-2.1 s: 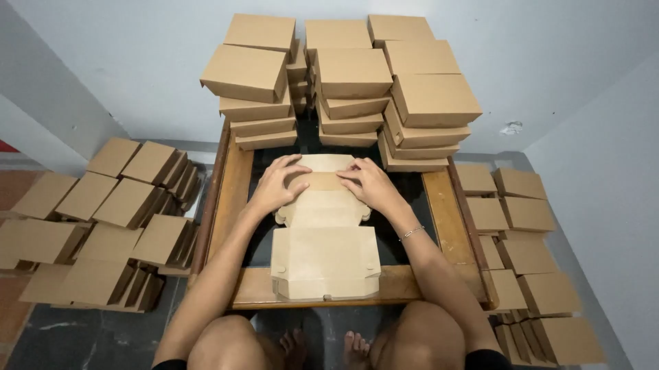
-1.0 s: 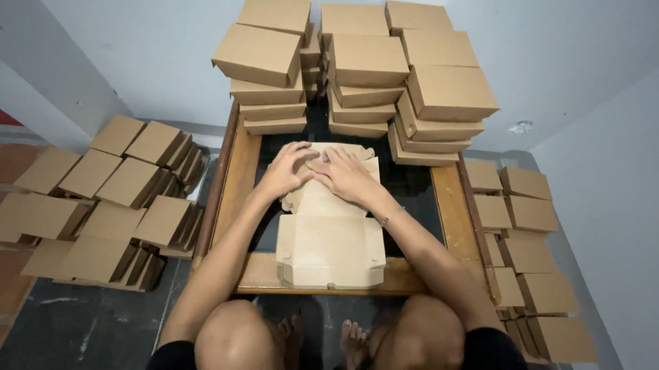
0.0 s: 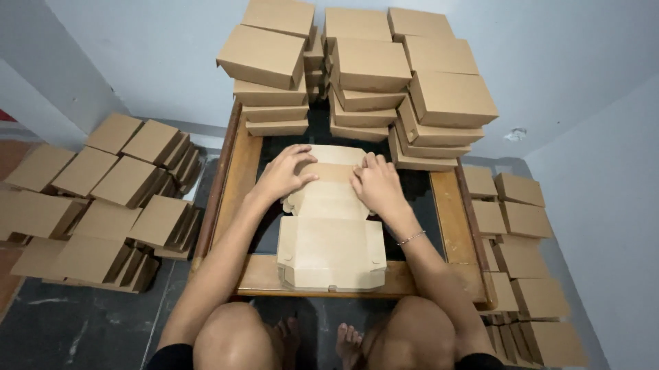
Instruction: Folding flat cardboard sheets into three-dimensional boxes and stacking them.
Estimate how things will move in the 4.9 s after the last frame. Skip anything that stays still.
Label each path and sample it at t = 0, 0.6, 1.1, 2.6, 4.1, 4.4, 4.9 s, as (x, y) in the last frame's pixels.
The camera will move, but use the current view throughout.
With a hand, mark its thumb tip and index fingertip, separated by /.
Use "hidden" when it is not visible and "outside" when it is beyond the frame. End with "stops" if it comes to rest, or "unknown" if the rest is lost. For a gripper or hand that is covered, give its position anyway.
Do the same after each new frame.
flat die-cut cardboard box sheet: (332, 219) (332, 220) (332, 218) (332, 199) (332, 192) stops
left hand: (317, 179)/(316, 164) (320, 182)/(319, 164) (319, 183)/(317, 162) (315, 152)/(305, 155) (317, 154)/(309, 145) (316, 149)/(317, 145) (324, 152)/(322, 156)
right hand: (352, 176)/(357, 176) (340, 186)/(343, 179) (359, 180)/(358, 173) (362, 167)/(388, 130) (328, 203)/(328, 183) (328, 201)/(325, 182) (326, 199)/(330, 178)

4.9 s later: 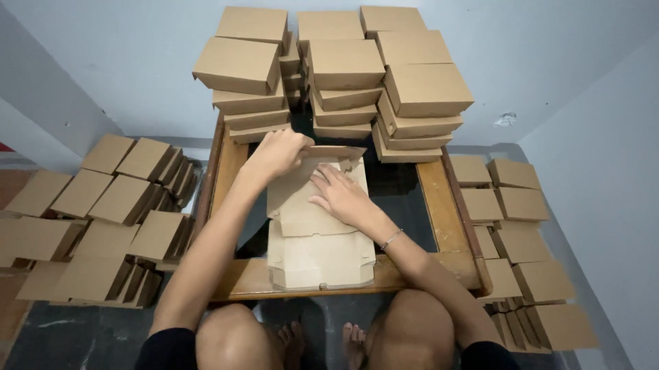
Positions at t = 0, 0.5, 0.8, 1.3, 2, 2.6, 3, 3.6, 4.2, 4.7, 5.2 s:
flat die-cut cardboard box sheet: (317, 192) (311, 192) (310, 195) (309, 194) (311, 201) stops
left hand: (303, 153)/(303, 158) (302, 160)/(308, 154) (306, 166)/(311, 165) (305, 159)/(307, 166) (319, 188)/(320, 167) (296, 175)/(292, 165) (299, 176)/(297, 162) (307, 189)/(294, 152) stops
right hand: (309, 199)/(312, 178) (312, 206)/(312, 179) (315, 211)/(314, 185) (316, 209)/(314, 190) (330, 175)/(330, 160) (328, 173)/(331, 164) (332, 176)/(332, 173) (331, 179)/(337, 179) (318, 180)/(324, 174) (309, 182)/(309, 175) (313, 183)/(310, 174)

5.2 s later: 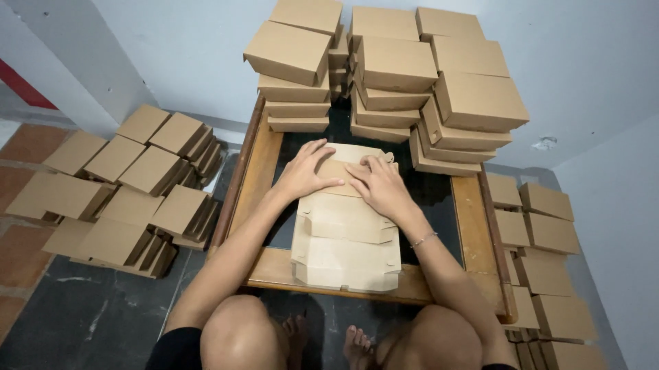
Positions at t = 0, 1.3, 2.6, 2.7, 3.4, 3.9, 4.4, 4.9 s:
left hand: (343, 185)/(334, 152) (330, 178)/(330, 159) (354, 171)/(356, 171) (347, 165)/(357, 163) (353, 164)/(363, 169) (344, 214)/(362, 194) (343, 181)/(339, 176) (344, 171)/(337, 164)
right hand: (352, 183)/(348, 172) (374, 181)/(372, 175) (395, 160)/(393, 165) (381, 175)/(382, 183) (350, 208)/(352, 186) (367, 179)/(360, 172) (367, 192)/(369, 182) (368, 176)/(369, 171)

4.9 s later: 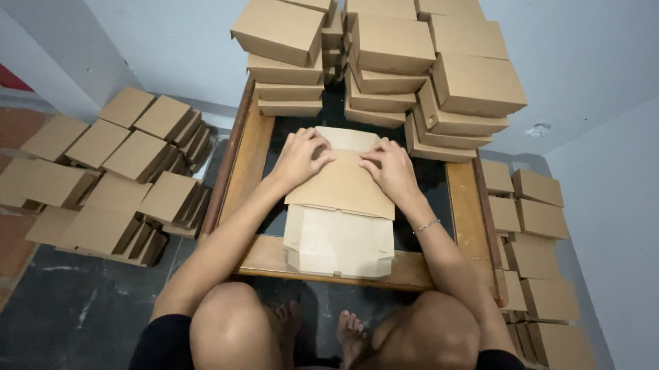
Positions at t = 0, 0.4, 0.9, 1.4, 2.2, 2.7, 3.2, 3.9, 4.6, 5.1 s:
flat die-cut cardboard box sheet: (341, 183) (339, 186) (334, 185) (340, 187) (340, 181) (341, 178) (341, 182) (344, 181) (342, 181) (357, 140)
left hand: (335, 159)/(328, 152) (331, 161)/(325, 152) (325, 158)/(322, 153) (331, 158)/(326, 154) (329, 153)/(325, 150) (329, 151)/(325, 149) (332, 151)/(327, 149) (321, 168)/(315, 160) (350, 159)/(352, 151) (327, 112)/(332, 105)
right hand: (359, 164)/(360, 159) (344, 173)/(338, 163) (345, 176)/(338, 158) (357, 177)/(352, 161) (352, 168)/(346, 155) (359, 165)/(355, 159) (351, 168)/(348, 159) (374, 175)/(372, 169) (386, 170)/(386, 150) (380, 163)/(376, 153)

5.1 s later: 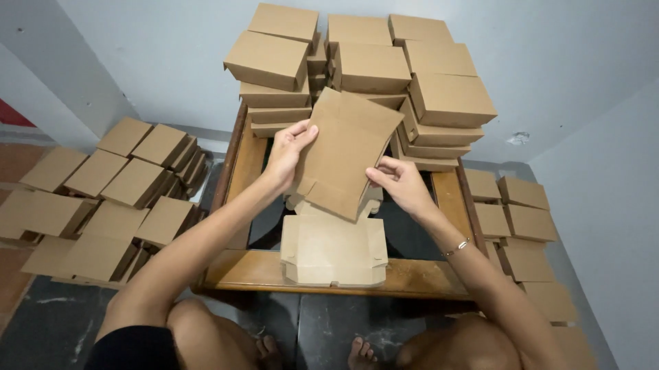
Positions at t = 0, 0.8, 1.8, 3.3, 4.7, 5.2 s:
flat die-cut cardboard box sheet: (345, 152) (352, 150) (365, 171) (344, 158) (328, 210) (327, 206)
left hand: (315, 127)/(320, 120) (309, 139)/(320, 129) (282, 114)/(328, 138) (350, 165)/(366, 147) (310, 163)/(311, 153) (305, 148)/(309, 138)
right hand: (368, 172)/(365, 163) (385, 155)/(387, 166) (385, 155)/(383, 155) (365, 136)/(367, 134) (344, 161)/(338, 157) (356, 157)/(355, 144)

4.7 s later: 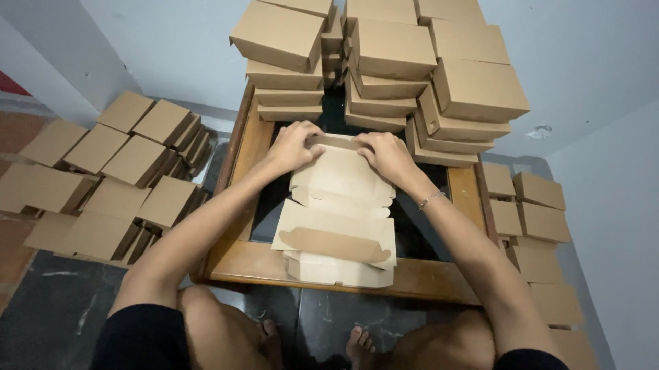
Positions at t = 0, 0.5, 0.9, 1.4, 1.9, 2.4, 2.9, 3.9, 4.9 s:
flat die-cut cardboard box sheet: (338, 201) (338, 197) (340, 207) (339, 209) (341, 209) (342, 209) (340, 209) (350, 180) (390, 181)
left hand: (322, 150)/(323, 140) (317, 134)/(322, 124) (309, 147)/(309, 148) (336, 177)/(334, 160) (360, 222)/(359, 173) (360, 218)/(356, 174) (337, 192)/(308, 147) (316, 120)/(319, 117) (326, 211)/(328, 209)
right hand: (358, 151)/(352, 146) (371, 147)/(371, 132) (376, 155)/(369, 156) (373, 174)/(371, 169) (366, 169)/(354, 161) (358, 165)/(341, 160) (387, 181)/(378, 162) (399, 187)/(396, 179) (419, 163)/(423, 148)

